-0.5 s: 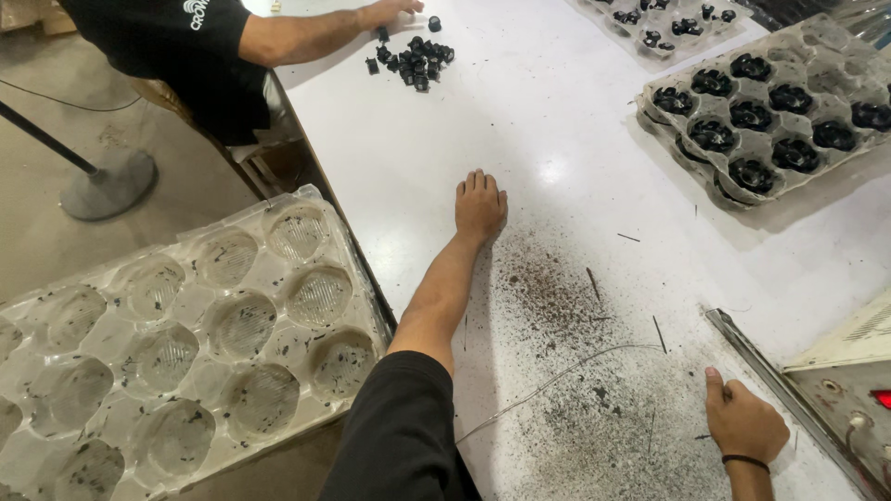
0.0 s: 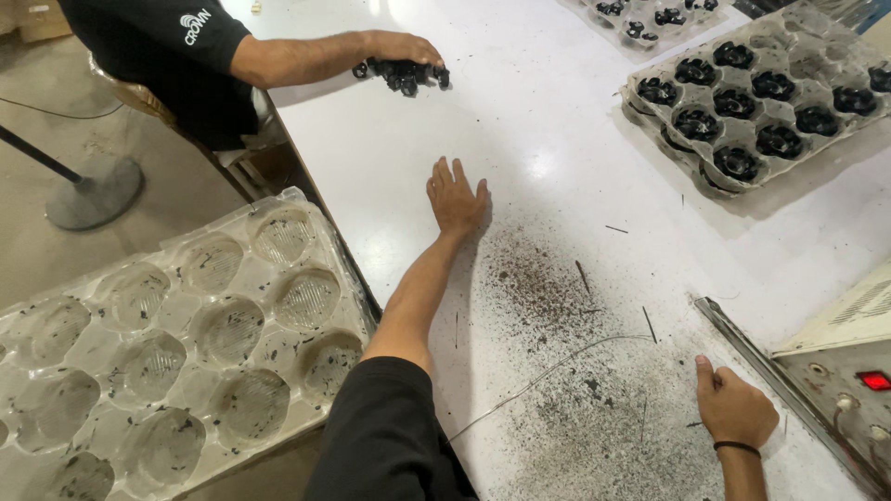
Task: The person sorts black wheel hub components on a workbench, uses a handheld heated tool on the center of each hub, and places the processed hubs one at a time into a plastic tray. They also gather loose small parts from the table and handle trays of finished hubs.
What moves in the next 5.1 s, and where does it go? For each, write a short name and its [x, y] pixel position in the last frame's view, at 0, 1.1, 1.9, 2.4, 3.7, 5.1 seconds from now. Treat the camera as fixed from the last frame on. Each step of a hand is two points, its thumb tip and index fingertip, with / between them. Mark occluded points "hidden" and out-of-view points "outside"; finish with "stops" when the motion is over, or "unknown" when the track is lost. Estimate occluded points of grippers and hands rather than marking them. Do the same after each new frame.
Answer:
pile of small black plastic parts: [408, 75] [408, 75] [408, 75] [525, 246] [550, 273] [573, 291]
left hand: [493, 166]/[454, 136] [493, 165]/[435, 135] [528, 243]/[480, 208] [515, 227]/[466, 196] [594, 199]/[574, 147] [582, 256]/[559, 210]
right hand: [694, 346]/[710, 385] [693, 347]/[712, 387] [688, 349]/[719, 355] [681, 351]/[722, 334] [681, 354]/[721, 322] [646, 325]/[692, 280]

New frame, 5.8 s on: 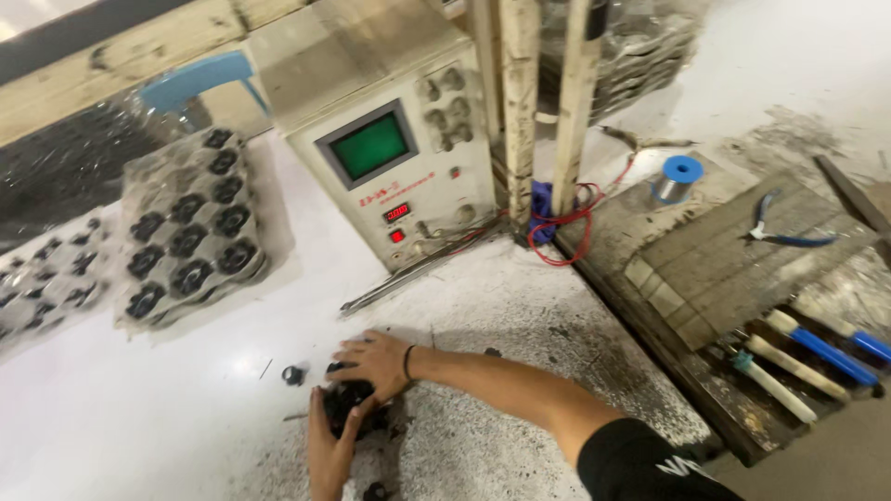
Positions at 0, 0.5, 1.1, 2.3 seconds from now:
pile of small black plastic parts: [349, 402] [358, 413] [419, 367] [461, 340]
left hand: [360, 400]/[316, 378] [402, 424]/[323, 414] [450, 375]/[391, 351] [384, 332]/[377, 309]
right hand: [352, 423]/[312, 378] [319, 423]/[295, 392] [386, 361]/[375, 335] [409, 449]/[405, 418]

